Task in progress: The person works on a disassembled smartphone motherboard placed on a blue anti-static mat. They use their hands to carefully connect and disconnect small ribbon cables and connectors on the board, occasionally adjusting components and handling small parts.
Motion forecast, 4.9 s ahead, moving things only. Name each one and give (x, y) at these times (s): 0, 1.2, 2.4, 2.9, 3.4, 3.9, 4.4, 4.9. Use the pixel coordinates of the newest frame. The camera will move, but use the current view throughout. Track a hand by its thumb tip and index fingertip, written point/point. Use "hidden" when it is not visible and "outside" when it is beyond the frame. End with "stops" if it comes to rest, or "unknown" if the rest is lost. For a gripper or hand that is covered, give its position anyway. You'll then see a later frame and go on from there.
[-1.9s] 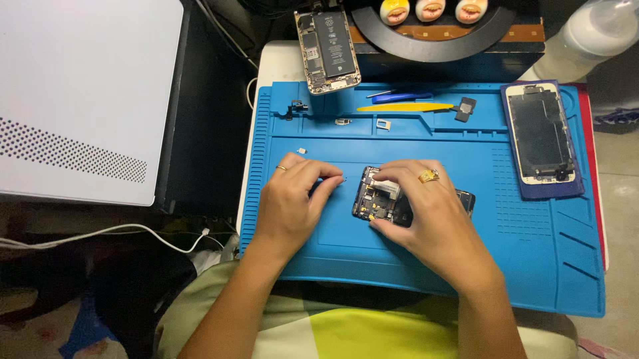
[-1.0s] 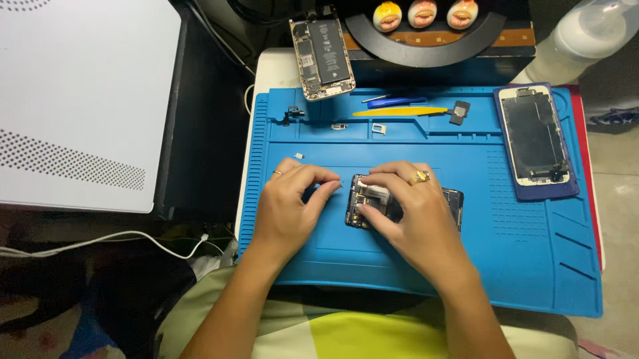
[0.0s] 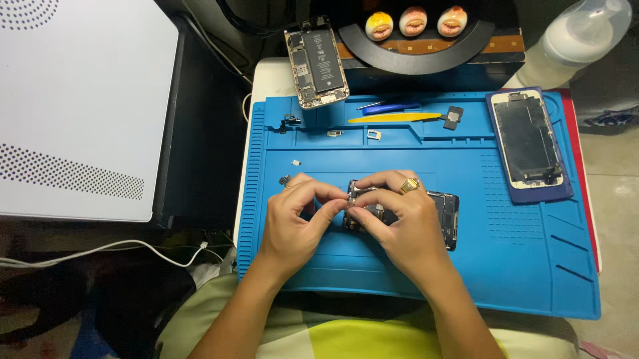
tiny dark phone component: (348, 201) (349, 206) hidden (350, 192) (362, 193) (363, 192) (368, 192) (372, 191)
left hand: (346, 199)/(346, 199) (346, 201)/(346, 202) (352, 219)/(347, 219) (347, 194)/(346, 193) (357, 190)/(357, 190) (358, 192)/(357, 193) (364, 191)/(364, 190) (366, 193)/(371, 184)
right hand: (353, 207)/(355, 209) (350, 211)/(352, 209) (374, 240)/(372, 193) (374, 244)/(376, 181) (379, 253)/(375, 197) (378, 253)/(376, 196) (379, 253)/(376, 194) (376, 242)/(375, 193)

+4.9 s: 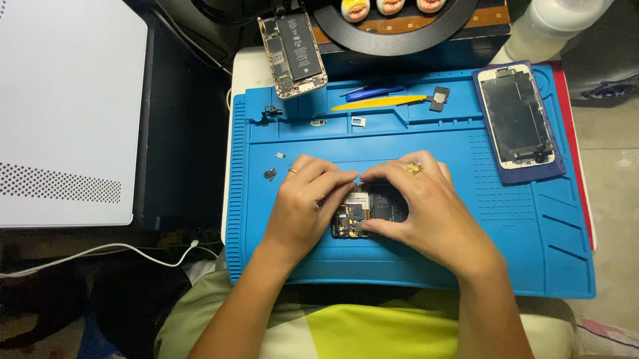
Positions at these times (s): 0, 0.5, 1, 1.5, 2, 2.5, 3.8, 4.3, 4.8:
left hand: (351, 183)/(356, 173) (343, 182)/(346, 178) (344, 183)/(346, 180) (353, 185)/(354, 181) (349, 184)/(349, 180) (353, 184)/(346, 184) (357, 188)/(354, 182) stops
right hand: (365, 232)/(362, 182) (370, 200)/(366, 178) (364, 195)/(362, 179) stops

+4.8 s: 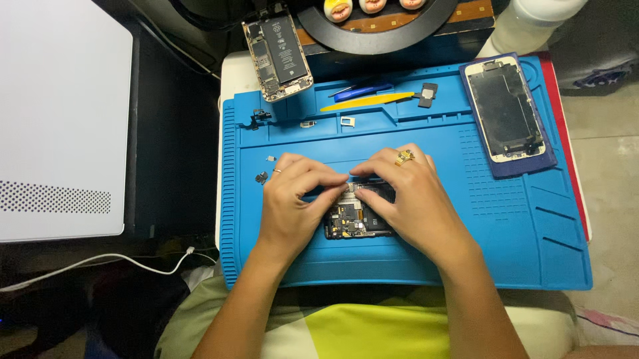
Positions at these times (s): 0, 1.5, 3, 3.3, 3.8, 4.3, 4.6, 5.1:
tiny dark phone component: (348, 182) (339, 182) (346, 183) hidden hidden hidden (344, 183) (324, 181)
left hand: (346, 182)/(345, 180) (336, 181)/(333, 180) (341, 185)/(343, 180) (342, 184)/(340, 184) (341, 182)/(339, 186) (340, 183)/(338, 185) (342, 183)/(337, 183) (321, 179)/(313, 182)
right hand: (355, 193)/(352, 178) (354, 192)/(348, 181) (354, 190)/(348, 180) (354, 192)/(350, 181) (353, 191)/(350, 180) (353, 191)/(349, 178) (353, 191)/(349, 178) (340, 185)/(344, 184)

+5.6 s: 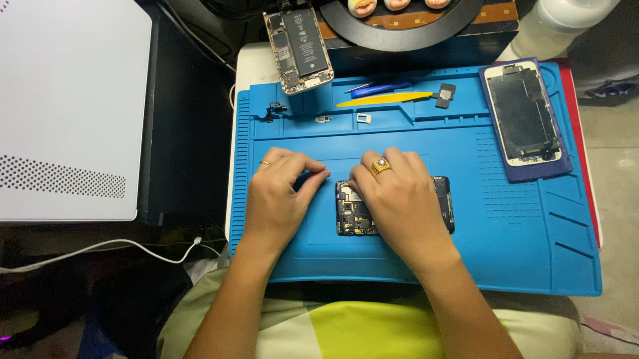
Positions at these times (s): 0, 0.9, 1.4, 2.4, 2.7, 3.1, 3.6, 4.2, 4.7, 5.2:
tiny dark phone component: (329, 172) (316, 178) (322, 168) (348, 183) (351, 186) (350, 188) (352, 191) (349, 183) (357, 182) (360, 181)
left hand: (326, 173)/(321, 172) (311, 175)/(308, 175) (317, 169)/(314, 163) (346, 186)/(341, 178) (348, 188)/(343, 180) (349, 188)/(342, 185) (352, 191)/(344, 190) (348, 182)/(340, 181) (353, 178)/(351, 180) (355, 178)/(353, 178)
right hand: (352, 176)/(363, 180) (363, 178)/(367, 184) (360, 161)/(373, 165) (354, 193)/(354, 182) (358, 191)/(358, 190) (360, 192)/(363, 197) (359, 194)/(364, 198) (377, 193)/(381, 183) (378, 195)/(380, 185) (374, 196)/(376, 185)

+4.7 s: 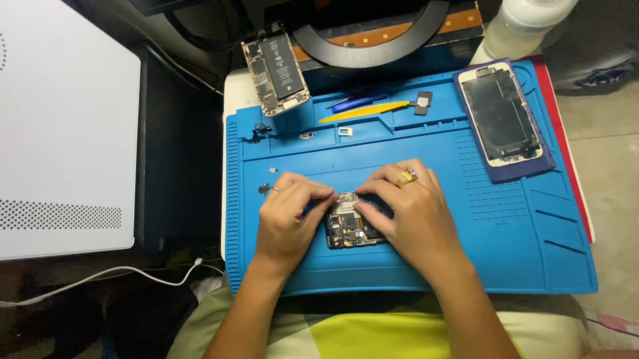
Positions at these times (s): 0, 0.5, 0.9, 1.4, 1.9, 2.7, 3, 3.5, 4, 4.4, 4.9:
left hand: (335, 191)/(332, 194) (335, 192)/(332, 192) (341, 197)/(338, 198) (341, 197)/(339, 197) (342, 197)/(338, 197) (330, 191)/(332, 193) (332, 192)/(335, 192) (336, 194)/(338, 194) (337, 192)/(340, 194) (341, 194)/(345, 190) (342, 192)/(342, 189)

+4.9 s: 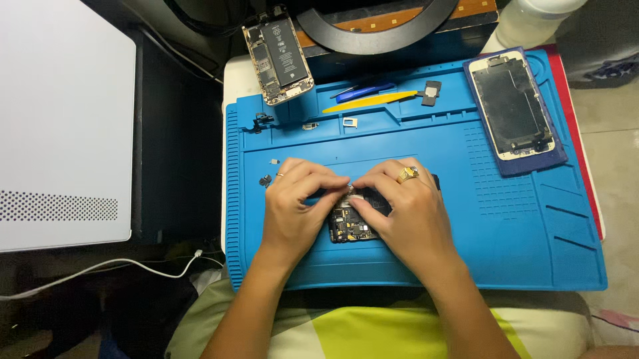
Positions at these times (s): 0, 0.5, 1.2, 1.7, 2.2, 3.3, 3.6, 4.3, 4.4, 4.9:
opened black smartphone with exposed motherboard: (385, 208) (385, 208) (385, 208) (382, 208) (377, 201) stops
tiny dark phone component: (350, 186) (350, 186) (352, 185) (327, 167) (333, 158) (343, 197) (345, 197) (344, 197) (344, 198) hidden
left hand: (346, 184)/(346, 181) (344, 184)/(348, 182) (346, 188)/(348, 181) (324, 170)/(318, 168) (328, 160)/(324, 159) (338, 199)/(335, 198) (340, 199)/(336, 200) (338, 199)/(336, 201) (340, 199)/(336, 201) (338, 197)/(333, 193)
right hand: (358, 200)/(357, 188) (358, 199)/(357, 188) (357, 198)/(357, 188) (363, 247)/(353, 191) (356, 239)/(363, 188) (349, 206)/(352, 191) (349, 205)/(353, 195) (353, 202)/(356, 197) (353, 201)/(358, 198) (352, 208)/(351, 190)

